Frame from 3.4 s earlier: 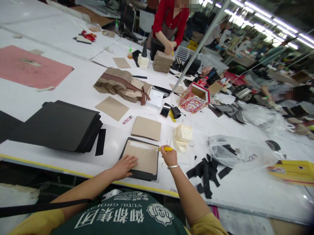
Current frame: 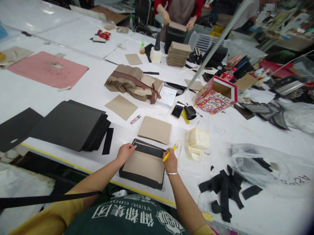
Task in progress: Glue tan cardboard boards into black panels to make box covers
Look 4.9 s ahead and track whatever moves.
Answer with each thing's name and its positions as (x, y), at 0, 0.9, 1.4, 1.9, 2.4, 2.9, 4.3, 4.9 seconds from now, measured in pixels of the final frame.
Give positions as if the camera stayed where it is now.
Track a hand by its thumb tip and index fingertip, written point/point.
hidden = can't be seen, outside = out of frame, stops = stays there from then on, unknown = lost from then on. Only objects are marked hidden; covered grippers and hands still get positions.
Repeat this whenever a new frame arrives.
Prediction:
yellow-handled glue brush: (170, 153) (168, 151) (175, 151) (160, 159) (165, 160) (171, 163) (168, 157) (168, 156)
left hand: (135, 146)/(132, 151) (137, 146)/(132, 151) (136, 146)/(130, 149) (140, 163)/(144, 151) (145, 163)/(148, 154) (151, 161)/(155, 160) (150, 162)/(152, 154) (145, 162)/(147, 154)
right hand: (165, 153)/(166, 149) (165, 153)/(166, 148) (169, 153)/(172, 147) (158, 162)/(155, 158) (163, 163)/(161, 159) (167, 164)/(167, 160) (164, 156)/(167, 154) (165, 157)/(167, 153)

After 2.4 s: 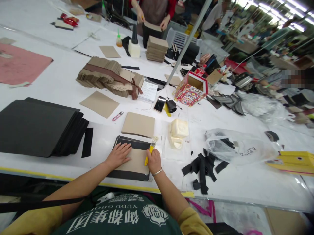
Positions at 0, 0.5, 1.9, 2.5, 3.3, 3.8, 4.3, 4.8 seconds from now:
yellow-handled glue brush: (150, 151) (156, 154) (153, 149) (153, 147) (156, 147) (153, 149) (157, 150) (145, 159)
left hand: (130, 158)/(133, 149) (137, 154)/(140, 153) (135, 155)/(137, 148) (131, 157)/(132, 148) (144, 162)/(147, 148) (103, 161)/(100, 149) (38, 159)/(37, 147) (51, 156)/(50, 141)
right hand: (149, 155)/(146, 151) (152, 155)/(152, 151) (149, 148)/(152, 146) (150, 149)/(152, 145) (150, 146)/(157, 143) (148, 148)/(153, 145) (151, 151)/(155, 147) (136, 163)/(138, 158)

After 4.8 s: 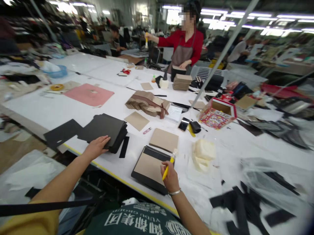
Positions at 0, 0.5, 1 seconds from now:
black cover panel: (102, 129) (103, 128) (154, 160)
left hand: (109, 148)/(110, 139) (107, 140)/(107, 137) (153, 188)/(153, 180)

